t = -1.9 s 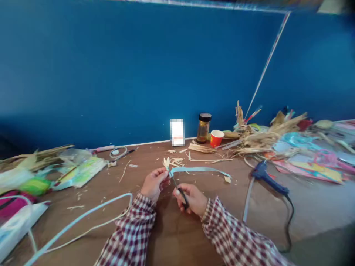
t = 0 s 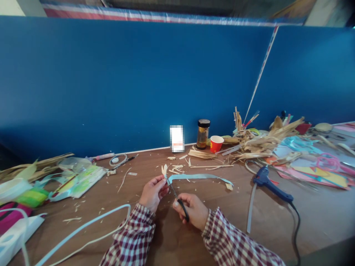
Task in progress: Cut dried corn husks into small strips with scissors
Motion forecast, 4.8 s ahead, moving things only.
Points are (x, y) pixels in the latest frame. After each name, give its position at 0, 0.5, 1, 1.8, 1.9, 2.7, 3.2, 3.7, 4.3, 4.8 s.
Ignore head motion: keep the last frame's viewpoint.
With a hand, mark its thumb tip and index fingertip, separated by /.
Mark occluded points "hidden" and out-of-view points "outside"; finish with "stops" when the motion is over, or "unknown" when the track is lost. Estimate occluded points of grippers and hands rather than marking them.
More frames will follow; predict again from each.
left hand: (166, 180)/(165, 177) (167, 180)/(165, 178) (167, 181)/(165, 178) (167, 180)/(166, 179) (168, 180)/(166, 178) (167, 180)/(165, 179) (168, 179)/(167, 177) (169, 179)/(167, 180) (170, 180)/(168, 182) (172, 181)/(171, 183)

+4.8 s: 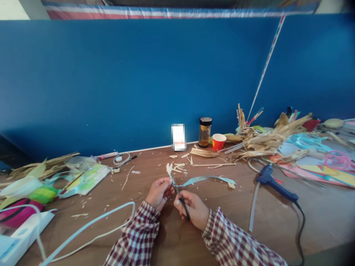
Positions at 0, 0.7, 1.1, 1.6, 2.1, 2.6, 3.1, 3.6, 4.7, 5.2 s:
black-handled scissors: (180, 196) (180, 195) (180, 195) (180, 196) (181, 197) (182, 199) (183, 199) (185, 201) stops
right hand: (175, 201)/(177, 204) (175, 200)/(178, 203) (175, 199)/(179, 205) (176, 199)/(179, 206) (176, 203)/(181, 207) (176, 202)/(180, 207) (179, 202)/(182, 209) (178, 207)/(183, 210) (183, 204)/(183, 210) (180, 208)/(183, 210)

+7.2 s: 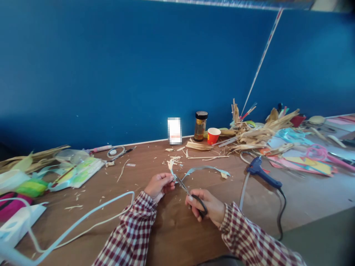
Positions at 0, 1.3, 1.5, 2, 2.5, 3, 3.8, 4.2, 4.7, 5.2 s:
fringed corn husk piece with blue-wrapped stem: (171, 167) (172, 166) (171, 166) (170, 165) (170, 164) (172, 165) (172, 165) (173, 166) (174, 168) (178, 170)
left hand: (175, 177)/(174, 178) (177, 177)/(176, 179) (176, 177)/(175, 179) (175, 177)/(176, 178) (176, 176)/(176, 179) (178, 177)/(175, 180) (178, 179)/(176, 182) (179, 179)/(176, 182) (180, 180)/(181, 183) (183, 183)/(180, 190)
right hand: (186, 195)/(187, 205) (182, 198)/(184, 204) (179, 197)/(182, 201) (180, 202)/(184, 202) (180, 203)/(184, 203) (181, 204)/(184, 204) (180, 205)/(185, 204) (183, 202)/(187, 204) (182, 205)/(186, 206) (192, 198)/(196, 208)

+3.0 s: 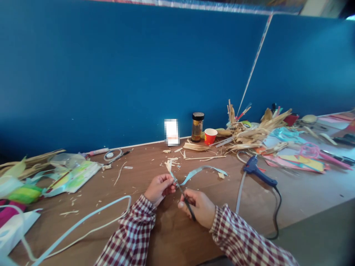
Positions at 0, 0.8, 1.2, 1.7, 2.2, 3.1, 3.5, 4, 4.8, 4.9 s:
black-handled scissors: (184, 197) (183, 199) (187, 199) (185, 199) (192, 197) (196, 203) (194, 203) (198, 202) (189, 180) (189, 180)
fringed corn husk piece with blue-wrapped stem: (169, 167) (170, 167) (171, 168) (172, 169) (176, 172) (171, 168) (173, 169) stops
left hand: (175, 179)/(173, 182) (176, 181)/(173, 184) (177, 181)/(174, 183) (178, 182)/(179, 185) (181, 184)/(178, 191) (177, 179)/(180, 180) (178, 179)/(181, 181) (178, 179)/(179, 177) (179, 182)/(180, 168) (180, 184)/(182, 170)
right hand: (179, 205)/(182, 205) (178, 207)/(183, 206) (181, 203)/(185, 206) (180, 206)/(184, 208) (190, 200)/(194, 209) (194, 207)/(193, 215) (193, 206)/(192, 215) (195, 206)/(194, 212) (180, 187)/(184, 175) (180, 187)/(183, 176)

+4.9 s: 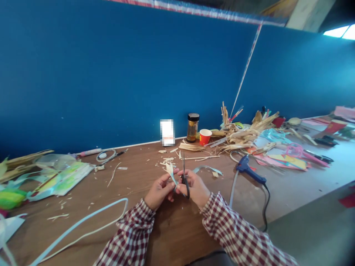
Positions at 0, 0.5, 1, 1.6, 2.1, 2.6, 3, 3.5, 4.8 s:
black-handled scissors: (185, 179) (182, 179) (188, 199) (188, 204) (185, 201) (185, 201) (186, 202) (185, 198) (186, 196)
left hand: (176, 183)/(178, 169) (174, 179)/(175, 178) (168, 174)/(169, 177) (171, 176)/(172, 178) (173, 176)/(173, 177) (172, 175)/(172, 177) (173, 176)/(173, 179) (178, 179)/(177, 182) (181, 182)/(178, 184)
right hand: (176, 186)/(179, 176) (179, 186)/(180, 175) (190, 203)/(184, 207) (189, 207)/(183, 215) (183, 203)/(179, 209) (182, 204)/(181, 210) (184, 205)/(183, 211) (181, 200)/(182, 208) (184, 198)/(183, 207)

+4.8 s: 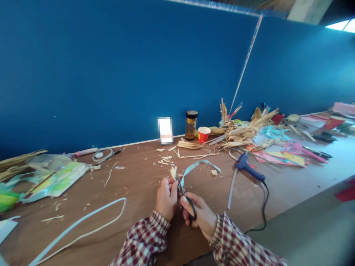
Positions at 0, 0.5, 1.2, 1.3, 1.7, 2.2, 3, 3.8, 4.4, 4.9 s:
black-handled scissors: (184, 196) (197, 202) (196, 157) (192, 156) stops
fringed corn husk piece with blue-wrapped stem: (174, 174) (166, 171) (157, 166) (157, 166) (148, 166) (151, 167) (155, 167) stops
light blue ribbon: (193, 165) (190, 167) (185, 172) (185, 171) (186, 173) (201, 168) stops
blue hot glue gun: (247, 168) (247, 168) (247, 168) (247, 168) (247, 168) (247, 168) (247, 168) (247, 168) (248, 165) (257, 163)
thin corn husk strip: hidden hidden hidden hidden (193, 143) (186, 150) (171, 165) hidden hidden hidden
left hand: (179, 181)/(176, 183) (172, 176)/(169, 178) (161, 172)/(160, 172) (161, 172)/(160, 172) (154, 170)/(154, 170) (158, 169)/(157, 168) (161, 171)/(158, 173) (163, 173)/(162, 171) (161, 173)/(162, 171) (159, 172)/(161, 168)
right hand: (182, 197)/(182, 207) (187, 203)/(193, 194) (195, 161)/(196, 153) (194, 159)/(193, 154) (192, 145)/(193, 143) (190, 174)/(187, 175) (175, 170)/(173, 174) (214, 192)/(214, 195) (251, 174)/(250, 167) (259, 171)/(255, 163)

